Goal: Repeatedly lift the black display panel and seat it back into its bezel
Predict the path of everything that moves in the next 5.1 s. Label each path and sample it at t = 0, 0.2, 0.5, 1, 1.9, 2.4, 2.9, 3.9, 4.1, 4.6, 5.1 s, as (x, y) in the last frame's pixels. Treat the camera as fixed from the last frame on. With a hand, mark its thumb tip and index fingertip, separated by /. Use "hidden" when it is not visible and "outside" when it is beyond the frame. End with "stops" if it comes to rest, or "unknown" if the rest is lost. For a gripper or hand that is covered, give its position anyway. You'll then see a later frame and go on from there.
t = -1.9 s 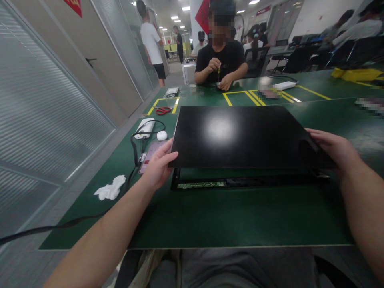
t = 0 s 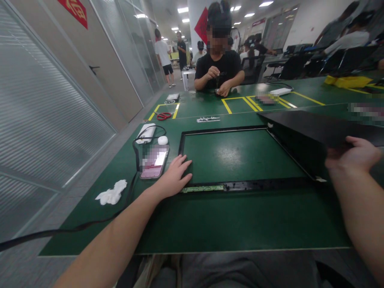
black display panel: (324, 132) (324, 131) (323, 131) (323, 131) (297, 124) (250, 141) (232, 144) (235, 146) (232, 149) (229, 146) (225, 146)
left hand: (191, 175)/(191, 162) (191, 174)/(191, 163) (191, 174)/(192, 162) (191, 175)/(192, 163) (183, 159)/(183, 148) (176, 157)/(184, 143) (173, 156)/(177, 141) (181, 159)/(182, 143) (177, 158)/(181, 144) (172, 154)/(177, 142) (172, 153)/(176, 141)
right hand: (345, 140)/(350, 139) (337, 142)/(345, 139) (336, 145)/(345, 141) (331, 147)/(339, 142) (342, 135)/(347, 129) unknown

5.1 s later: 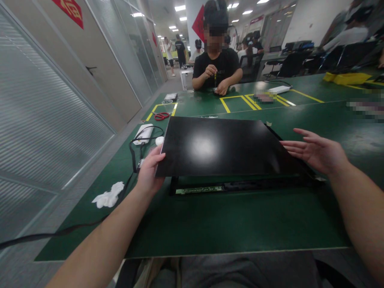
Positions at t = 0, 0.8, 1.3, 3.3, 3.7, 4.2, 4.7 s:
black display panel: (223, 146) (229, 150) stops
left hand: (168, 155)/(173, 142) (178, 160)/(180, 147) (181, 160)/(183, 149) (184, 163)/(183, 151) (183, 163)/(183, 152) (182, 163)/(182, 150) (181, 159)/(183, 148)
right hand: (301, 141)/(293, 131) (302, 139)/(294, 136) (304, 139)/(295, 138) (289, 151)/(284, 147) (288, 152)/(283, 149) unknown

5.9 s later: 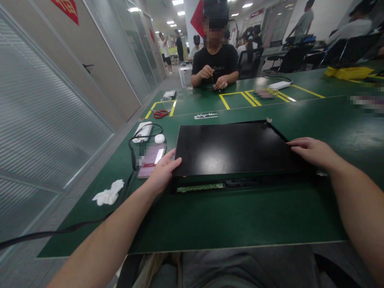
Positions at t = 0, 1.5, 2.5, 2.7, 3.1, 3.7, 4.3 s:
left hand: (185, 160)/(184, 147) (188, 163)/(186, 150) (186, 168)/(184, 159) stops

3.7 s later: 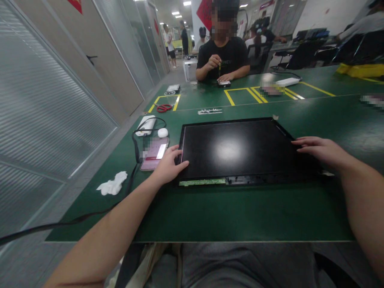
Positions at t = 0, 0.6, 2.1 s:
left hand: (187, 162)/(185, 154) (187, 162)/(184, 154) (185, 178)/(189, 149)
right hand: (296, 150)/(291, 144) (296, 150)/(291, 144) (304, 154)/(290, 144)

